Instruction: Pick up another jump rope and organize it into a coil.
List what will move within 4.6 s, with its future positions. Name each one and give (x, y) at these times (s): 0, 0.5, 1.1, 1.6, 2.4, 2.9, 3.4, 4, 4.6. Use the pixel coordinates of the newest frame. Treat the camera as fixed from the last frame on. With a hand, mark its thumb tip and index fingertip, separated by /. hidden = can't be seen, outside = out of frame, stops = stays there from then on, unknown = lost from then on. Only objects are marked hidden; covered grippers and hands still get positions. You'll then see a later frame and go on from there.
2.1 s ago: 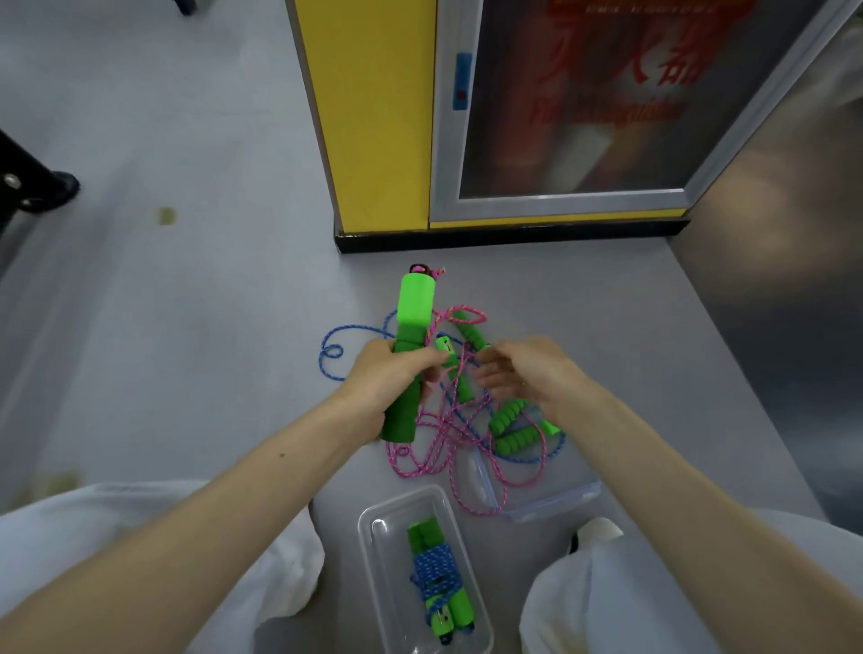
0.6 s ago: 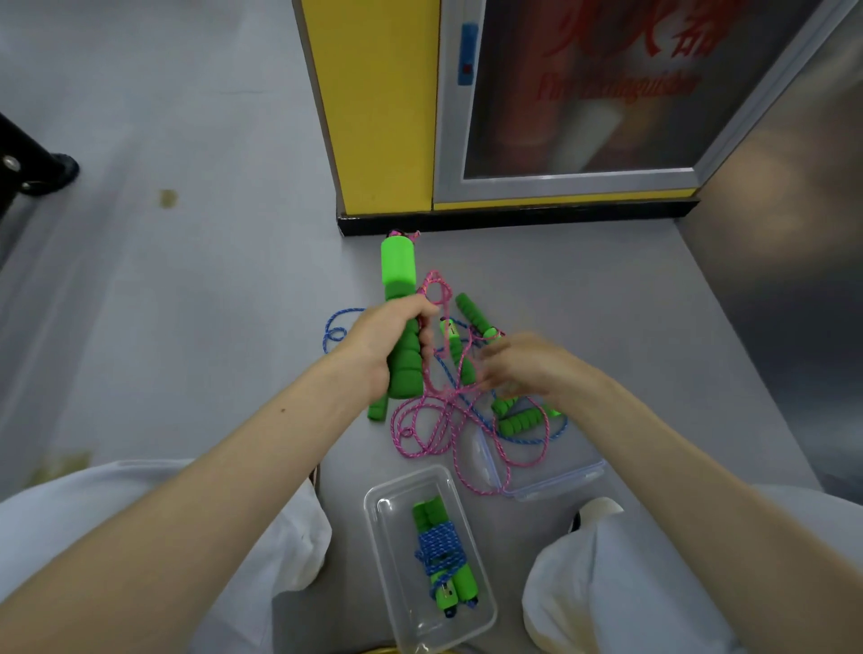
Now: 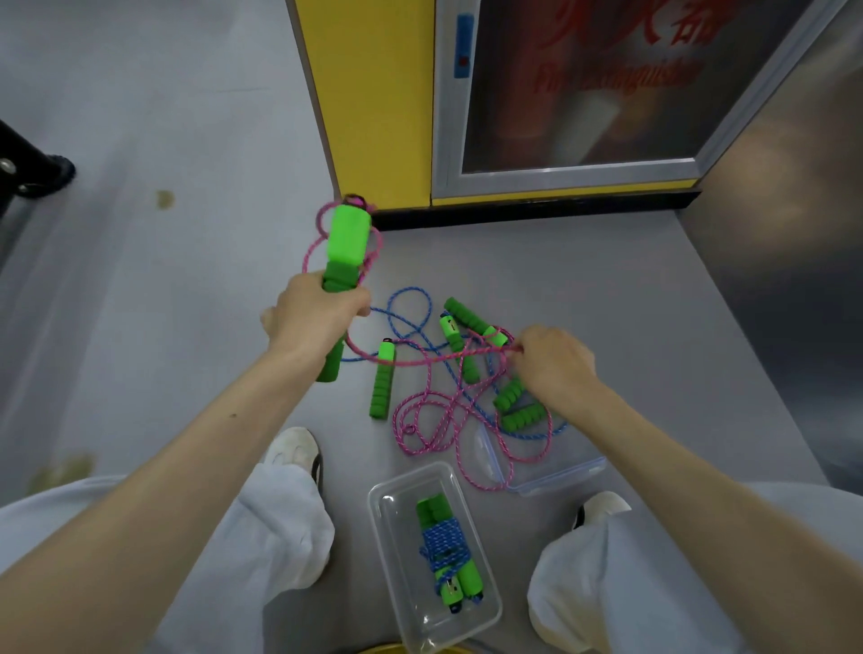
pink jump rope with green handles: (343, 276) (429, 320) (403, 299) (345, 272) (427, 319) (391, 309) (335, 296) (435, 314) (404, 311)
left hand: (365, 297)/(354, 305) (465, 339)/(458, 343) (441, 282)/(432, 283) (378, 273)/(369, 277) (446, 338)/(443, 330) (428, 306)/(421, 306) (365, 276)/(359, 276) (479, 325)/(459, 314) (437, 293)/(422, 299)
right hand: (514, 351)/(522, 360) (478, 311)/(463, 320) (451, 381)/(431, 351) (511, 354)/(507, 344) (468, 318)/(459, 324) (489, 358)/(483, 376) (494, 395)/(507, 401) (470, 284)/(456, 304) (452, 406)/(443, 377)

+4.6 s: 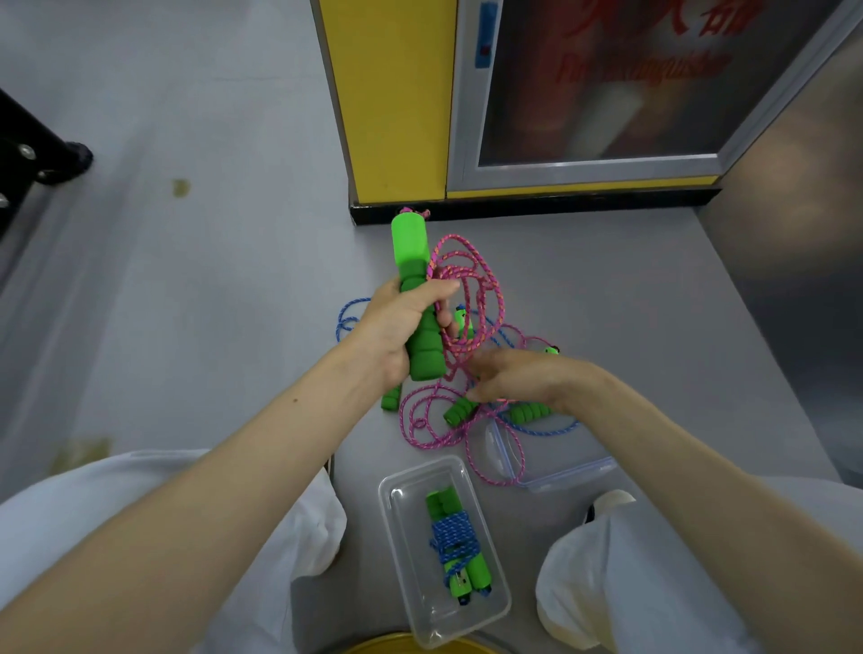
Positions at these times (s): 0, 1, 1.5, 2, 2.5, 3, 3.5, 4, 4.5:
pink jump rope with green handles: (423, 303) (454, 297) (467, 300) (423, 268) (441, 280) (454, 300) (425, 286) (395, 290) (440, 315)
left hand: (459, 286)/(444, 292) (504, 325)/(468, 271) (498, 313)/(488, 287) (452, 245)/(441, 244) (473, 302)/(452, 252) (485, 314)/(474, 287) (441, 250)/(437, 256) (438, 288)/(416, 278) (482, 319)/(460, 309)
right hand: (469, 400)/(459, 371) (487, 279)/(485, 292) (503, 258)/(497, 279) (496, 394)/(509, 403) (513, 288)/(504, 307) (529, 249)/(509, 284) (476, 404)/(478, 357) (488, 336)/(508, 343) (499, 305)/(508, 312)

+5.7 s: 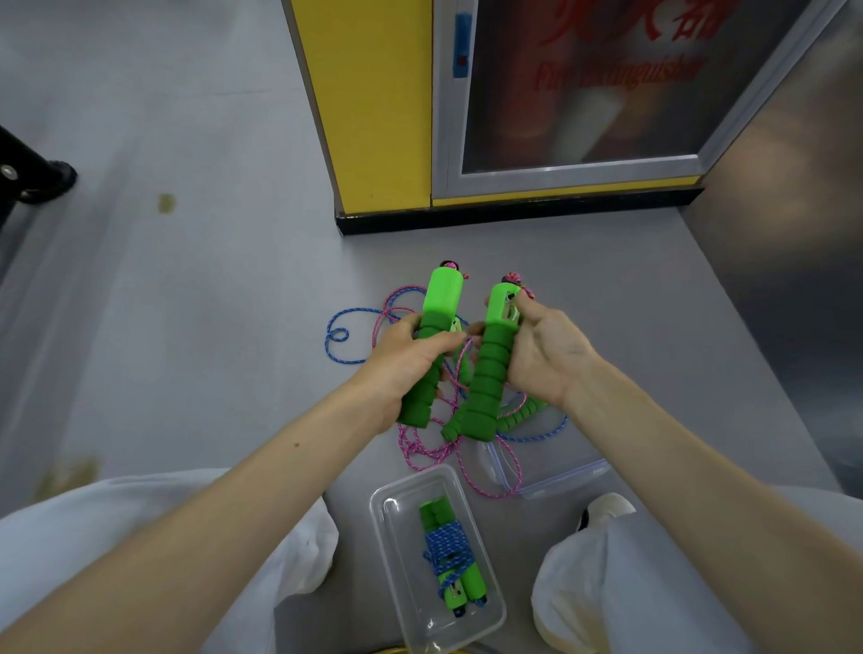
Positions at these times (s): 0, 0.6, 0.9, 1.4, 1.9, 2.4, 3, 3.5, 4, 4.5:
pink jump rope with green handles: (438, 340) (467, 353) (463, 356) (448, 367) (453, 384) (447, 366) (452, 377) (443, 378) (436, 356) (430, 345)
left hand: (465, 334)/(456, 328) (493, 366)/(485, 321) (492, 382)/(483, 328) (467, 402)/(464, 339) (460, 429)/(478, 367) (458, 402)/(469, 350) (469, 428)/(482, 395) (458, 416)/(467, 390) (451, 381)/(464, 365) (447, 372)/(462, 356)
right hand: (514, 291)/(481, 315) (495, 294)/(470, 299) (499, 291)/(459, 303) (523, 279)/(511, 304) (519, 269)/(489, 293) (506, 293)/(494, 292) (500, 288)/(472, 284) (493, 307)/(503, 305) (486, 325)/(474, 302) (480, 324)/(499, 313)

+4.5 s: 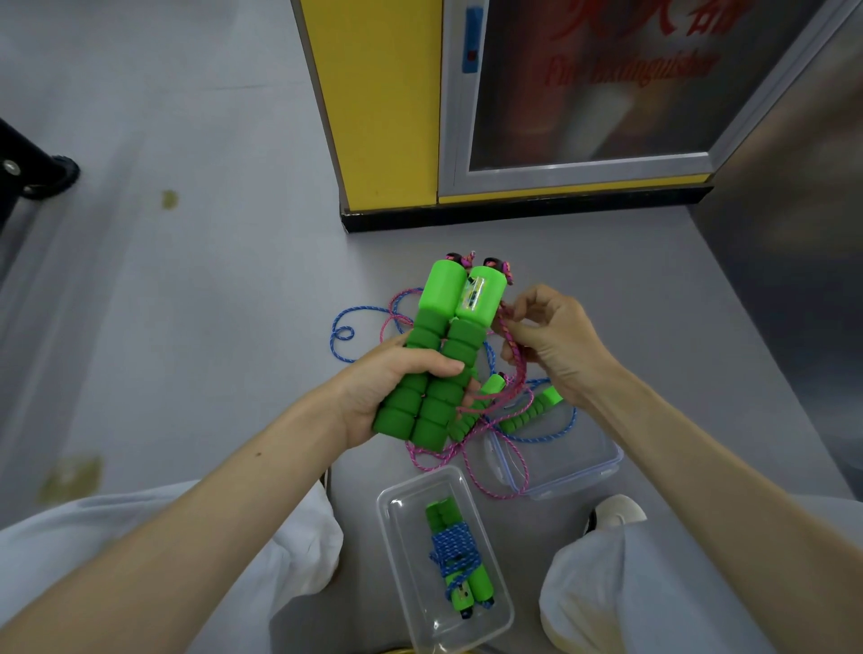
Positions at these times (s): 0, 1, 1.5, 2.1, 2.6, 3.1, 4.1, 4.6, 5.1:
pink jump rope with green handles: (444, 348) (423, 334) (409, 320) (399, 314) (433, 319) (469, 327) (477, 324) (479, 321) (475, 317)
left hand: (463, 376)/(477, 359) (445, 352)/(451, 338) (437, 340)/(436, 324) (428, 333)/(417, 309) (419, 342)/(414, 303) (441, 374)/(429, 313) (484, 353)/(494, 349) (484, 366)/(496, 347) (481, 375)/(484, 343)
right hand: (494, 326)/(513, 315) (507, 335)/(511, 325) (517, 345)/(505, 316) (483, 338)/(482, 322) (457, 353)/(481, 395) (456, 316)/(491, 368) (511, 293)/(494, 332) (518, 291)/(488, 320) (512, 288)/(502, 331)

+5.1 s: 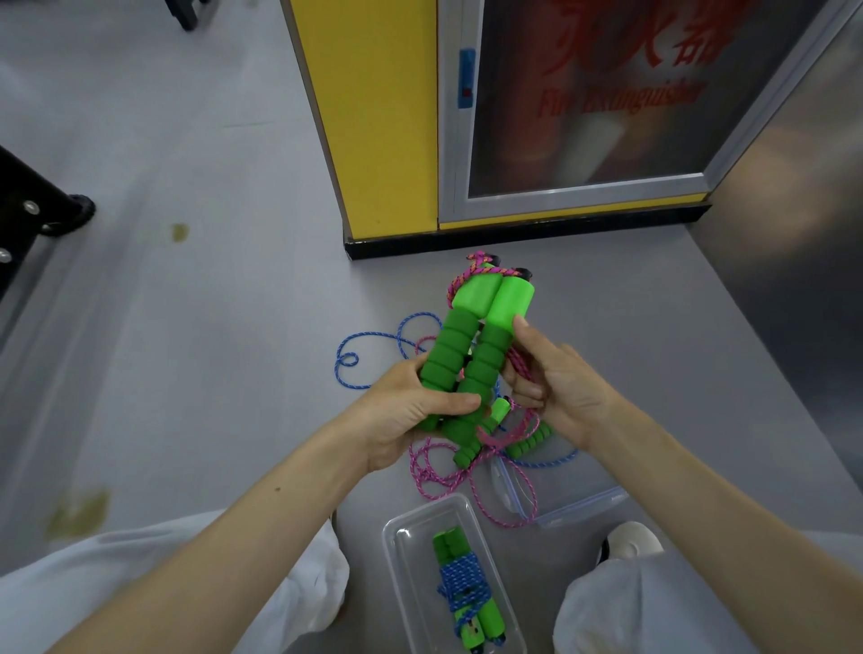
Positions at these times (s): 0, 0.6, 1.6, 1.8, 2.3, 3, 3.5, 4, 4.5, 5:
left hand: (481, 407)/(484, 374) (407, 399)/(425, 348) (481, 396)/(482, 377) (466, 406)/(461, 377) (405, 408)/(418, 361) (488, 382)/(458, 334) (477, 402)/(478, 380) (439, 380)/(426, 364) (411, 388)/(432, 331) (474, 371)/(465, 364)
right hand: (509, 319)/(500, 361) (479, 385)/(473, 391) (499, 327)/(486, 356) (484, 366)/(483, 377) (487, 367)/(476, 395) (495, 335)/(511, 380) (501, 335)/(496, 380) (485, 376)/(477, 397) (471, 368)/(469, 381) (491, 343)/(479, 375)

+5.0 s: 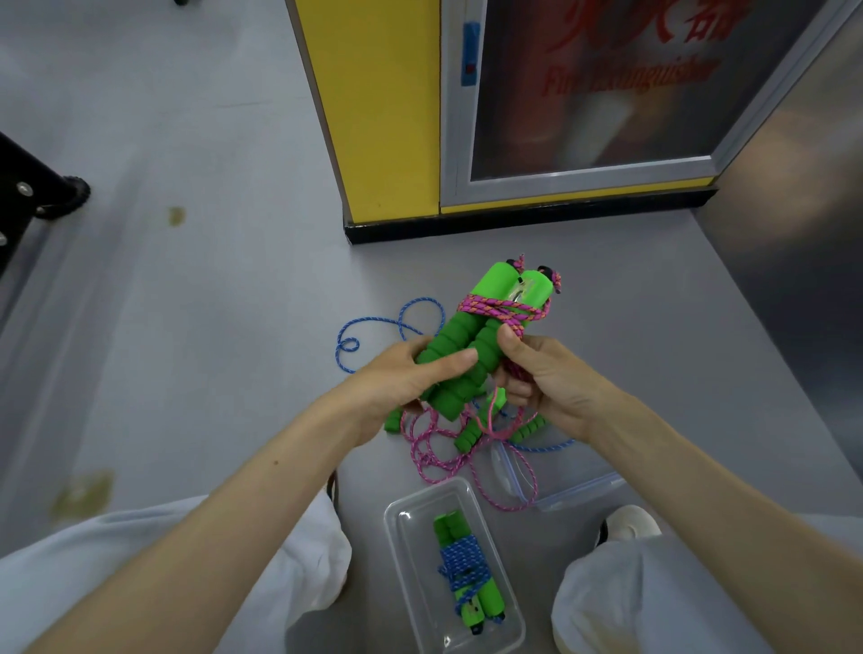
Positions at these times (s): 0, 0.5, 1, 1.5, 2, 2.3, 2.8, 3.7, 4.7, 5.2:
pink jump rope with green handles: (485, 330) (468, 323) (456, 308) (472, 328) (498, 323) (486, 327) (464, 312) (507, 328) (468, 323) (484, 338)
left hand: (478, 354)/(469, 348) (459, 375)/(451, 348) (440, 352)/(421, 327) (401, 390)/(420, 342) (494, 365)/(462, 307) (476, 370)/(468, 361) (449, 344)/(422, 324) (519, 396)/(466, 307) (448, 357)/(431, 330) (414, 372)/(441, 341)
right hand: (496, 326)/(483, 359) (491, 355)/(483, 366) (495, 339)/(495, 371) (484, 340)/(484, 378) (505, 303)/(519, 352) (504, 312)/(508, 364) (488, 353)/(476, 371) (513, 307)/(501, 351) (488, 363)/(486, 376) (478, 340)/(482, 375)

